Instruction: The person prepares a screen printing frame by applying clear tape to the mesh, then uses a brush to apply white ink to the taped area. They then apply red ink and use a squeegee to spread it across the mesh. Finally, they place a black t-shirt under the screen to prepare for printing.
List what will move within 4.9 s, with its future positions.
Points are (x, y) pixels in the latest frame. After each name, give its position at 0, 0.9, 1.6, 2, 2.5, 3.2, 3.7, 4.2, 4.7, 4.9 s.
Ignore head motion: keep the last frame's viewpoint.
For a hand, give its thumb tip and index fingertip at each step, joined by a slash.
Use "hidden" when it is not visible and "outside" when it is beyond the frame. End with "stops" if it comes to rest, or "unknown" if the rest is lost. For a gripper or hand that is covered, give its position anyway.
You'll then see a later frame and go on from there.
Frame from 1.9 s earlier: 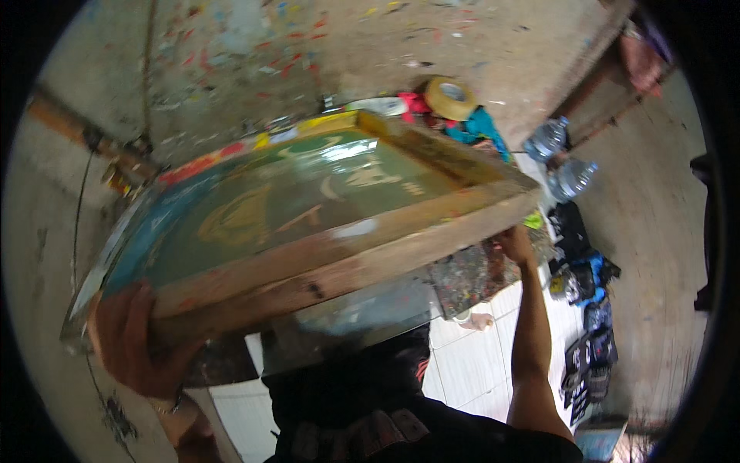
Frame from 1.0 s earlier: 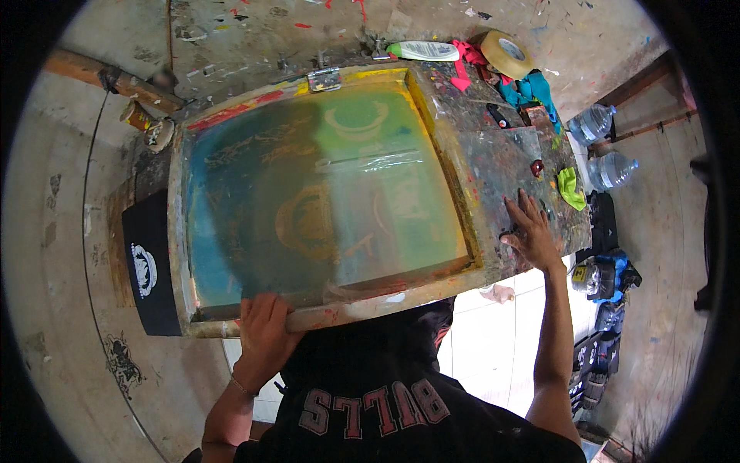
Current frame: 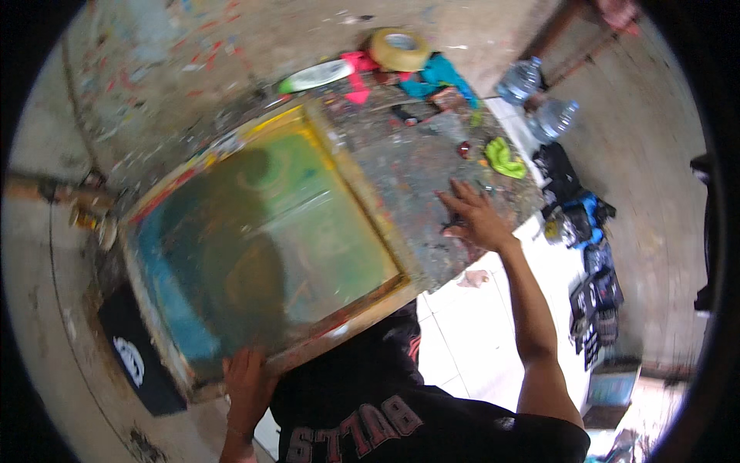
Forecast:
wooden screen printing frame: (266, 249) (257, 234) stops
left hand: (277, 374)/(265, 360) (441, 201)/(432, 162) (442, 202)/(434, 163) unknown
right hand: (445, 238)/(440, 192) (459, 154)/(459, 152) (447, 156)/(446, 153) (447, 152)/(445, 153) (442, 151)/(445, 149) (478, 186)/(480, 182) (485, 196)/(485, 190) (478, 205)/(475, 199) stops

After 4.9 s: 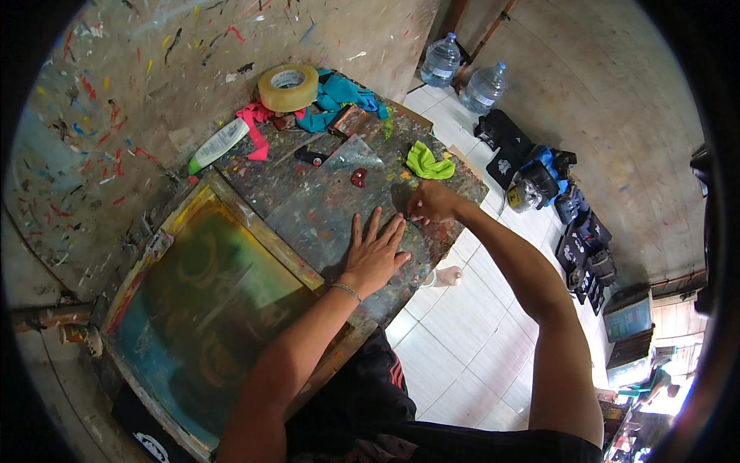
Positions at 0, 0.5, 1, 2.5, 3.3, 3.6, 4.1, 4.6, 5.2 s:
wooden screen printing frame: (216, 307) (216, 307) (216, 307) (220, 351) (322, 314) (322, 314) (322, 314) (322, 314) hidden
left hand: (407, 255)/(401, 219) (407, 255)/(400, 220) (373, 342)/(352, 298) (284, 422)/(264, 414) (281, 414)/(266, 396) (307, 377)/(298, 353) (316, 378)/(304, 351) (286, 388)/(267, 361) (413, 449)/(405, 429)
right hand: (415, 216)/(409, 215) (411, 213)/(413, 213) (414, 210)/(421, 205) (328, 459)/(308, 447) (366, 370)/(365, 361) (347, 370)/(349, 352) (377, 412)/(379, 399) outside outside

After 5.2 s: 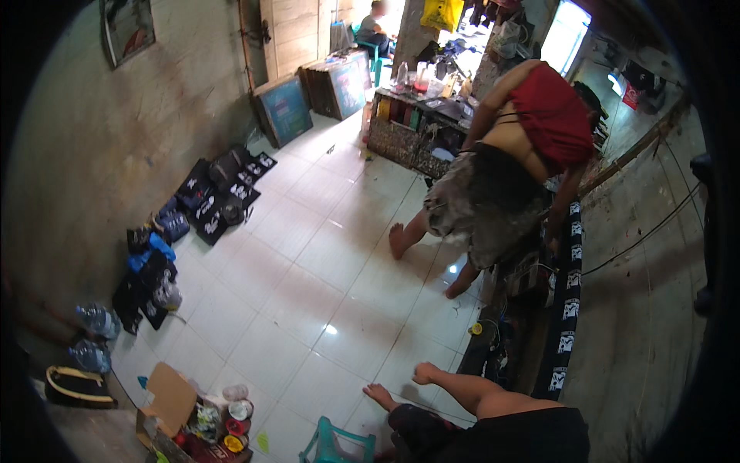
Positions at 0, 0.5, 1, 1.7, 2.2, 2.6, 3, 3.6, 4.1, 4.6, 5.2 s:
left hand: outside (353, 425)/(352, 421) (286, 413)/(290, 408) (331, 373)/(337, 367) (436, 264)/(430, 261) (485, 202)/(478, 199) (527, 160)/(524, 159) (541, 151)/(540, 152) (545, 150)/(543, 154) (545, 149)/(543, 152) (540, 151)/(538, 155)
right hand: (411, 379)/(417, 378) (379, 367)/(385, 368) (322, 401)/(326, 399) (368, 370)/(366, 366) (479, 288)/(476, 292) (516, 233)/(512, 235) (551, 188)/(549, 189) (576, 149)/(583, 145) (578, 146)/(584, 141) (581, 141)/(583, 142) (577, 151)/(582, 148)

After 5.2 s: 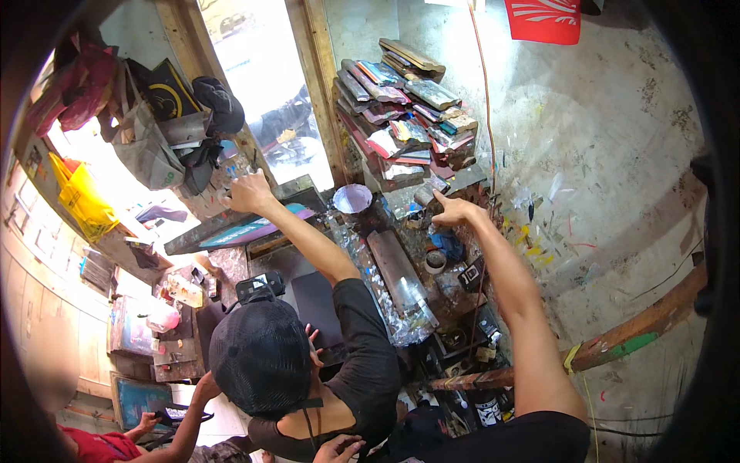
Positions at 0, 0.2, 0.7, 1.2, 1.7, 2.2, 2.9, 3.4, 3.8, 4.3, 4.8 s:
small squeegee with orange blade: (425, 197) (426, 197) (442, 247) outside hidden hidden hidden hidden hidden hidden hidden
left hand: (359, 445)/(362, 440) (360, 447)/(363, 443) outside/(363, 462) outside unknown
right hand: (432, 222)/(434, 187) (429, 220)/(431, 185) (448, 279)/(461, 207) outside unknown

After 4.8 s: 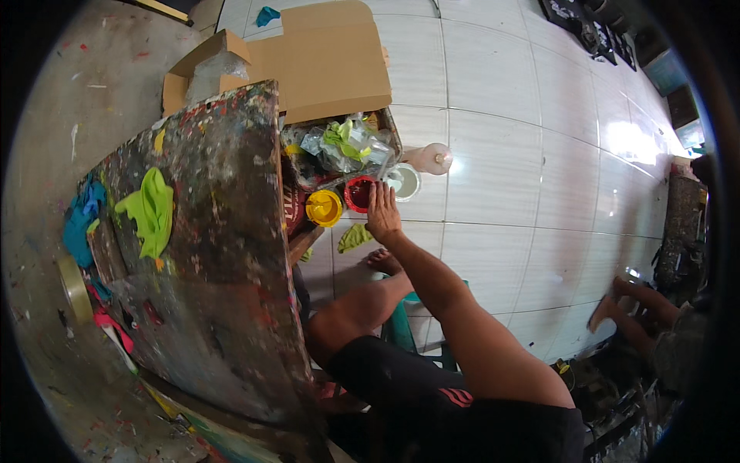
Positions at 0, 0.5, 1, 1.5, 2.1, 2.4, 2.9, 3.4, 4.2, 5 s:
red ink jar: (361, 193) (369, 202) (411, 365) outside outside outside outside outside outside outside
ink-covered spoon: hidden hidden hidden outside outside outside outside (212, 455) (200, 391) (197, 387)
left hand: (386, 389)/(369, 375) (387, 389)/(372, 376) (405, 407)/(390, 393) outside outside outside outside outside (267, 459)/outside (268, 461)/outside
right hand: (368, 218)/(373, 183) (364, 232)/(368, 191) (416, 348)/(467, 320) outside outside outside outside outside (167, 426)/(168, 423) (170, 430)/(169, 427)

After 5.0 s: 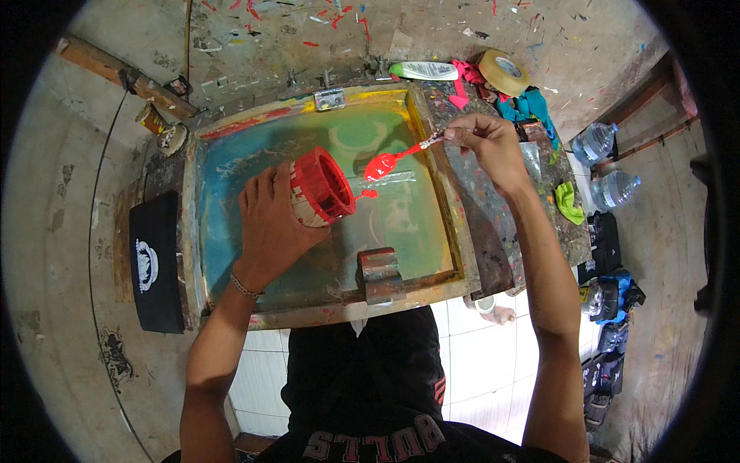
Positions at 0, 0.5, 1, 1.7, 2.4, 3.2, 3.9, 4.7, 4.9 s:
small squeegee with orange blade: (380, 275) (380, 275) (380, 275) (380, 275) (380, 275) (377, 242) (427, 167) (450, 174) (431, 177)
red ink jar: (317, 189) (317, 190) (326, 192) (368, 111) (480, 81) (474, 88) stops
ink-covered spoon: (406, 153) (402, 154) (404, 151) (380, 87) (490, 67) stops
left hand: (322, 224)/(290, 162) (324, 228)/(290, 164) (330, 226)/(301, 164) (385, 150)/(336, 91) (486, 117)/(450, 72) (322, 322)/(309, 302) stops
right hand: (448, 132)/(445, 130) (444, 134)/(444, 133) (455, 134)/(451, 133) (399, 63)/(390, 57) (495, 247)/(494, 224) (388, 251)/(379, 221) (430, 174)/(437, 159) (449, 183)/(456, 172) (438, 189)/(444, 170)

